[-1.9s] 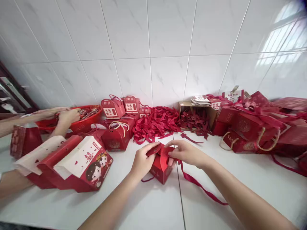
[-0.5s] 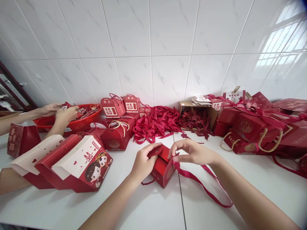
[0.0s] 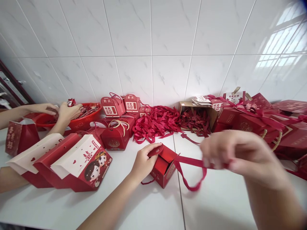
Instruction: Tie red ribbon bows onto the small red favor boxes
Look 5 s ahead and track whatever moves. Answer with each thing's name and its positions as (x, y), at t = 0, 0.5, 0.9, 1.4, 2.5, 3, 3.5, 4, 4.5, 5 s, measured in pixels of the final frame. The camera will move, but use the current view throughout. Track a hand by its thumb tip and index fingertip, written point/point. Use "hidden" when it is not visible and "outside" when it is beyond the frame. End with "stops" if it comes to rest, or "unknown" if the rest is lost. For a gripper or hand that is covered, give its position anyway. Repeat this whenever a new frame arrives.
small red favor box with cord handle: (163, 167) (166, 166) (173, 173) (175, 175) (176, 172) stops
red satin ribbon: (198, 164) (209, 172) (189, 174) (189, 174) (176, 157) (176, 157) (176, 162) (178, 157) (176, 144) (174, 141)
left hand: (156, 153)/(162, 144) (157, 150)/(165, 142) (164, 159)/(169, 145) (161, 150)/(163, 158) (156, 149)/(149, 161) (156, 152)/(150, 156) (160, 160)/(153, 163) (154, 173)/(155, 179) (160, 164)/(166, 155) (150, 141)/(152, 138)
right hand: (213, 159)/(211, 158) (206, 137)/(198, 135) (166, 152)/(169, 151) (165, 154)/(167, 154) (196, 154)/(205, 166) (204, 165)/(207, 160) (195, 161)/(210, 174) (199, 176)/(203, 187) (190, 171)/(186, 159) (199, 144)/(198, 145)

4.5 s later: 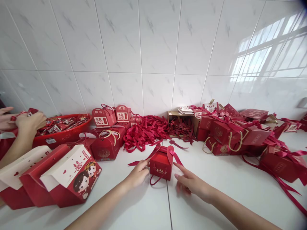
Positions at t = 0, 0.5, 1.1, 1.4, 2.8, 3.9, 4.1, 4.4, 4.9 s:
small red favor box with cord handle: (162, 164) (162, 164) (162, 164) (162, 164) (163, 183) (167, 194) stops
red satin ribbon: (164, 150) (162, 147) (163, 147) (163, 147) (163, 163) (168, 132) (171, 139) (169, 148) (167, 148)
left hand: (149, 171)/(156, 161) (140, 149)/(142, 146) (134, 130)/(138, 128) (133, 132)/(136, 130) (149, 116)/(150, 115) (171, 135)/(165, 122) (175, 142)/(167, 123) (168, 146)/(167, 129) (165, 146)/(156, 119)
right hand: (176, 174)/(173, 164) (183, 149)/(182, 150) (189, 148)/(190, 143) (188, 145)/(186, 142) (189, 116)/(187, 121) (177, 127)/(176, 127) (175, 143)/(169, 146) (176, 145)/(169, 148) (178, 155)/(167, 153)

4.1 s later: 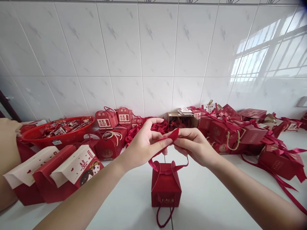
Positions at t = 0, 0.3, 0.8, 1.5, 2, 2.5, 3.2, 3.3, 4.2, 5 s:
small red favor box with cord handle: (166, 186) (166, 186) (166, 186) (166, 186) (163, 183) (162, 185) (166, 186) (166, 186) (163, 187) (165, 194)
red satin ribbon: (169, 137) (167, 145) (166, 145) (167, 174) (166, 175) (165, 177) (178, 171) (179, 169) (167, 169) (166, 176)
left hand: (173, 139)/(165, 123) (166, 143)/(165, 128) (163, 143)/(155, 119) (127, 172)/(133, 173) (158, 173)/(152, 170) (158, 177)/(144, 178) (179, 177)/(176, 176) (174, 172)/(173, 174) (160, 169)/(157, 167) (153, 175)/(147, 191)
right hand: (172, 140)/(167, 143) (173, 142)/(167, 145) (175, 152)/(165, 150) (200, 174)/(196, 169) (174, 172)/(180, 178) (178, 179)/(191, 182) (187, 165)/(191, 167) (190, 171)/(194, 175) (167, 168)/(168, 174) (168, 172)/(169, 181)

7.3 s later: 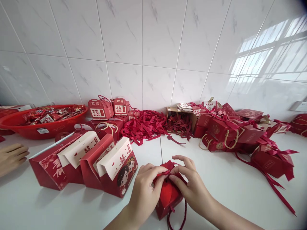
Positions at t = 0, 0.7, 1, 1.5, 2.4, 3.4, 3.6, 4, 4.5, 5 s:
small red favor box with cord handle: (167, 194) (166, 190) (160, 194) (158, 195) (157, 196) (158, 196) (158, 196) (161, 197) stops
red satin ribbon: (168, 169) (169, 168) (166, 176) (164, 178) (158, 183) (160, 184) (160, 183) (164, 182) (165, 181) (165, 180)
left hand: (162, 174)/(167, 172) (166, 172)/(167, 174) (162, 174)/(166, 177) (161, 177)/(165, 179) (152, 176)/(153, 174) (166, 173)/(153, 175) (164, 174)/(155, 172) (164, 179)/(161, 176) (165, 180)/(152, 176) (167, 174)/(160, 179)
right hand: (171, 174)/(169, 179) (170, 168)/(164, 178) (177, 174)/(172, 174) (173, 179)/(166, 158) (168, 185)/(155, 188) (169, 184)/(155, 189) (169, 184)/(156, 189) (171, 178)/(166, 179) (176, 174)/(179, 179) (175, 171)/(177, 177)

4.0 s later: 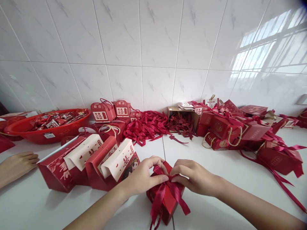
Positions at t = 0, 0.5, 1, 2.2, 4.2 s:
small red favor box with cord handle: (166, 196) (166, 195) (167, 196) (165, 198) (234, 103)
red satin ribbon: (168, 182) (169, 181) (169, 180) (163, 183) (236, 86)
left hand: (168, 178)/(165, 175) (169, 180)/(155, 176) (171, 174)/(164, 179) (169, 160)/(162, 176) (163, 165)/(164, 166)
right hand: (174, 178)/(169, 179) (180, 173)/(182, 178) (179, 171)/(181, 176) (164, 182)/(165, 181) (238, 85)/(242, 89)

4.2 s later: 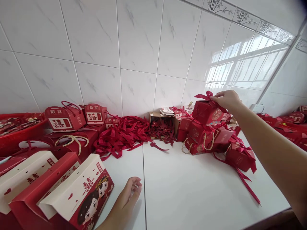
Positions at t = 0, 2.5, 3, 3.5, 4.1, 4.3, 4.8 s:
small red favor box with cord handle: (208, 112) (182, 142) stops
red satin ribbon: (208, 97) (181, 137) stops
cream-topped red box with cartoon couple: (82, 192) (82, 192) (82, 192) (105, 169) (117, 162) (136, 151) (138, 140)
dark red strap with flower tab: (158, 147) hidden hidden (156, 146) (155, 137) (164, 130) (153, 136)
right hand: (210, 96)/(213, 100) (152, 148)/(149, 147) unknown

